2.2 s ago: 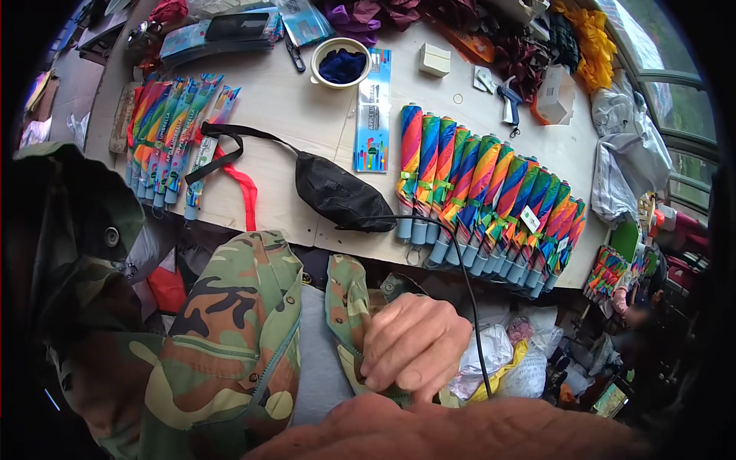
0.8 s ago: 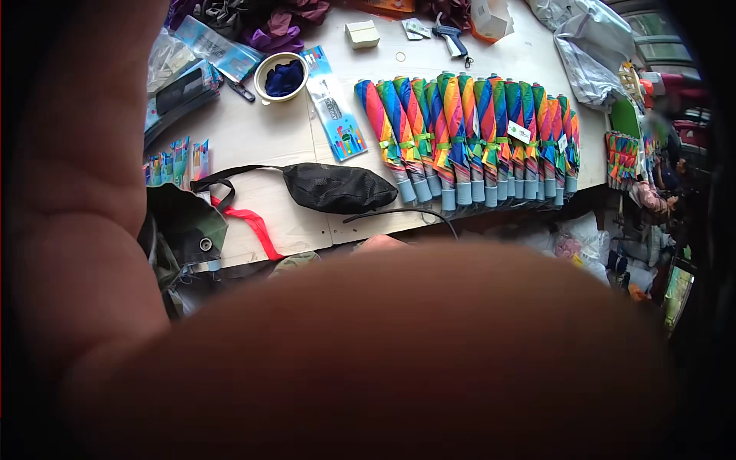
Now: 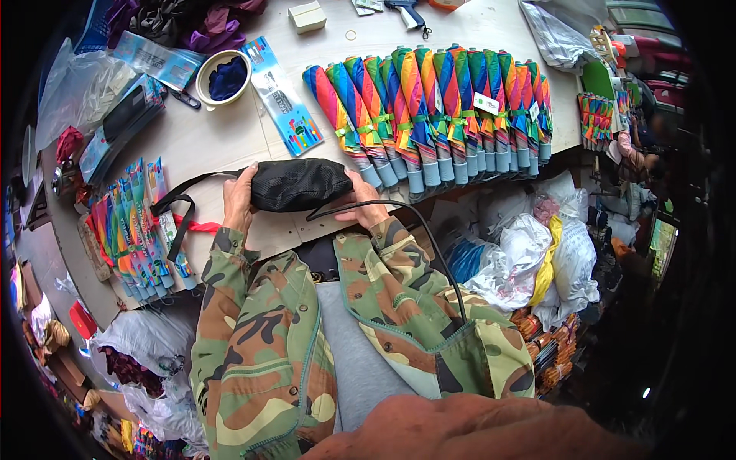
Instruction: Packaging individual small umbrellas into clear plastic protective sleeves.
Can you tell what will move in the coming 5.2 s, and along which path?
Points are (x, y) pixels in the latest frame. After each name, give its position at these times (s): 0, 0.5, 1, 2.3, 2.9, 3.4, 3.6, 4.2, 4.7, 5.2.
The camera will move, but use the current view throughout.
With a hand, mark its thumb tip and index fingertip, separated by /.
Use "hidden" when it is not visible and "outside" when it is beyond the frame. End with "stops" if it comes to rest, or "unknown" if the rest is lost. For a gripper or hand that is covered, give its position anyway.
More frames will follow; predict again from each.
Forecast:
black waist pouch: (299, 185) (296, 206) (304, 202) (280, 219) (264, 220) (234, 236) (226, 236) (226, 243) (228, 244) (242, 240)
left hand: (252, 163)/(255, 179) (242, 224)/(243, 199) (220, 232)/(238, 252) (217, 223)/(232, 232) (267, 256)/(224, 210) (236, 243)/(207, 215) (227, 245)/(200, 217) (229, 257)/(202, 224) (246, 259)/(216, 225) (257, 257)/(227, 220)
right hand: (349, 170)/(338, 185) (348, 205)/(340, 180) (366, 188)/(355, 178) (316, 191)/(308, 181) (269, 195)/(266, 185) (237, 195)/(229, 190) (261, 171)/(253, 167) (242, 232)/(239, 232) (243, 237)/(245, 234) (263, 225)/(266, 220)

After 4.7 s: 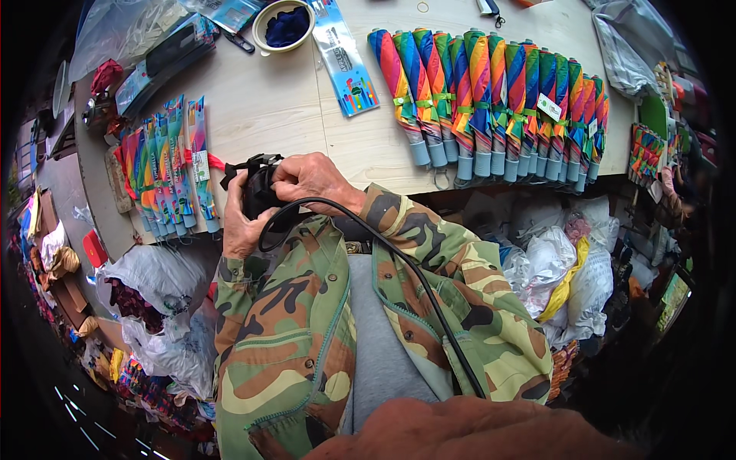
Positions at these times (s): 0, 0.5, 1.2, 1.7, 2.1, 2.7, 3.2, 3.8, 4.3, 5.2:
black waist pouch: (262, 191) (278, 189) (295, 185) (295, 188) (290, 191) (279, 184) (276, 187) (276, 191) (278, 191) (299, 175)
left hand: (277, 210)/(253, 169) (289, 210)/(266, 167) (298, 209)/(280, 166) (315, 208)/(302, 168) (306, 213)/(297, 174) (313, 195)/(295, 161) (319, 194)/(298, 158) (326, 199)/(307, 166) (318, 185)/(311, 166) (135, 245)/(150, 235)
right hand: (279, 186)/(282, 184) (304, 178)/(309, 174) (317, 150)/(328, 157) (372, 159)/(358, 151) (349, 175)/(339, 169) (347, 164)/(366, 175) (346, 169)/(368, 198) (346, 173)/(343, 158) (344, 161)/(338, 162) (372, 151)/(359, 158)

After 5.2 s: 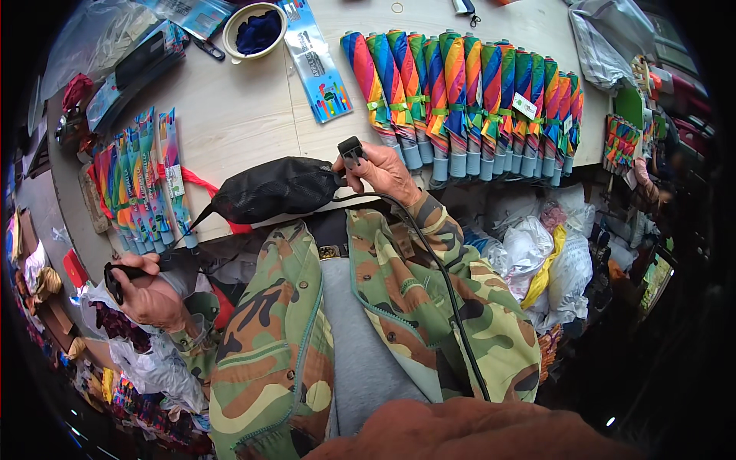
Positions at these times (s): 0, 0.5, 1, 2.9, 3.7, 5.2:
black waist pouch: (276, 189) (282, 184) (295, 185) hidden hidden hidden
left hand: (118, 270)/(131, 258) (227, 203)/(229, 195) (272, 158)/(274, 165) (266, 332)/(270, 339) (269, 348)/(280, 355) (282, 286)/(285, 279)
right hand: (348, 161)/(335, 168) (330, 174)/(325, 161) (313, 154)/(300, 149) (420, 301)/(426, 302) (407, 296)/(415, 303) (427, 238)/(413, 245)

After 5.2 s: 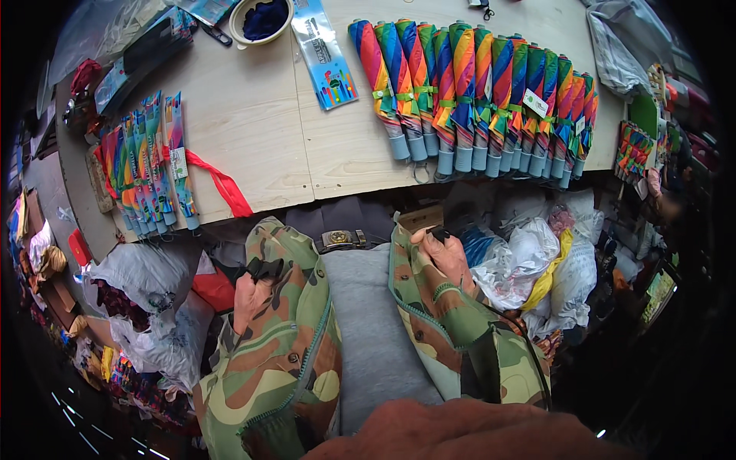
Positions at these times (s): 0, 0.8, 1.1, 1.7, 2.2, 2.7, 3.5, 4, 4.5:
left hand: (276, 272)/(281, 265) (287, 227)/(278, 209) (344, 252)/(346, 220) (348, 252)/(352, 227) (347, 251)/(353, 229) (341, 241)/(341, 232) (322, 245)/(325, 223) (326, 246)/(327, 224) (330, 242)/(327, 225)
right hand: (426, 232)/(412, 238) (347, 247)/(350, 247) (352, 240)/(353, 241) (362, 236)/(359, 234) (355, 239)/(356, 233) (363, 243)/(360, 249) (369, 241)/(364, 223) (372, 243)/(365, 222) (362, 248)/(356, 227)

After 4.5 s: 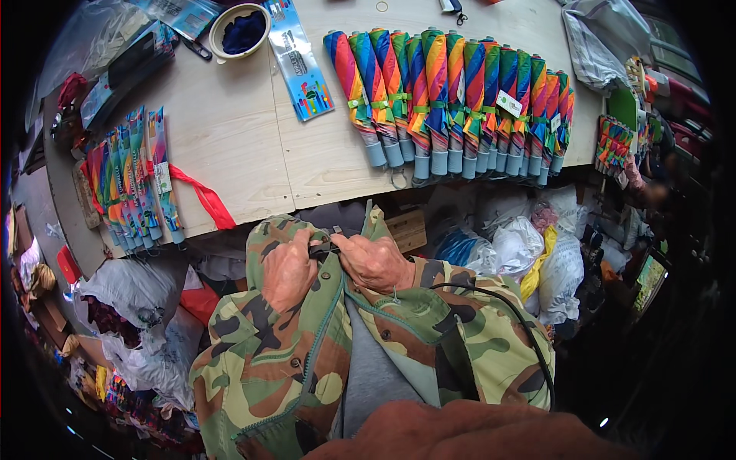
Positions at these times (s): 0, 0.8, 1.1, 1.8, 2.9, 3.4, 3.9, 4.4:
folded rainbow umbrella: (354, 97) (354, 97) (354, 97) (350, 90) (349, 199) (313, 219) (349, 220) (335, 210)
left hand: (312, 251)/(308, 234) (308, 271)/(297, 246) (282, 295)/(284, 275) (257, 260)/(254, 257) (349, 238)/(330, 215) (182, 200)/(160, 208) (158, 185)/(148, 192) (255, 202)/(246, 183)
right hand: (342, 255)/(335, 234) (350, 258)/(346, 248) (363, 260)/(363, 255) (367, 147)/(377, 129) (344, 246)/(340, 201) (306, 227)/(307, 203) (338, 215)/(331, 198) (324, 217)/(316, 194)

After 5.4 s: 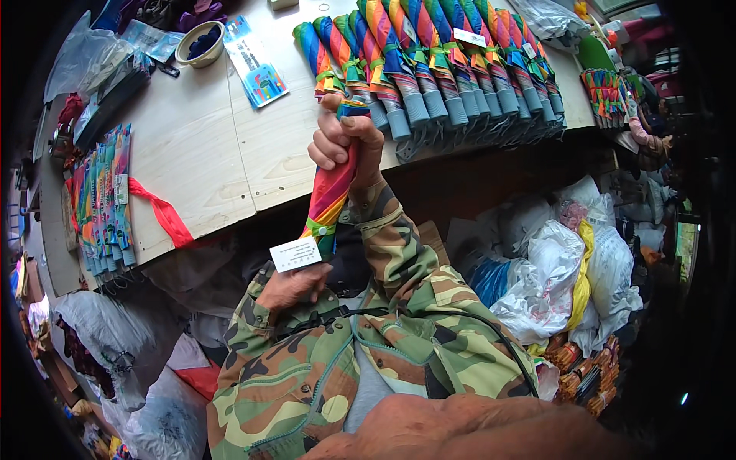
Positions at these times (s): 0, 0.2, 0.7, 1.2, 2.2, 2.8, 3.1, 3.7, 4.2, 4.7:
folded rainbow umbrella: (330, 193) (310, 172) (307, 209) (332, 182) (330, 176) (330, 175) (333, 171) stops
clear printed plastic sleeve: (253, 63) (253, 63) (253, 63) (253, 63) (252, 62) (252, 64) (263, 97) (265, 98) (266, 94) (258, 98)
left hand: (326, 269)/(327, 258) (312, 239)/(298, 230) (295, 173)/(269, 146) (209, 44)/(193, 40) (271, 112)/(267, 96) (263, 111)/(262, 105) (282, 148)/(278, 145) (279, 141)/(283, 147) (278, 139)/(277, 146) (279, 150)/(275, 151)
right hand: (347, 120)/(326, 103) (298, 135)/(297, 124) (284, 216)/(287, 212) (325, 203)/(330, 186) (322, 200)/(323, 182) (321, 198)/(321, 181) (326, 194)/(334, 163) (345, 202)/(348, 154) (357, 194)/(340, 160) (344, 198)/(337, 153)

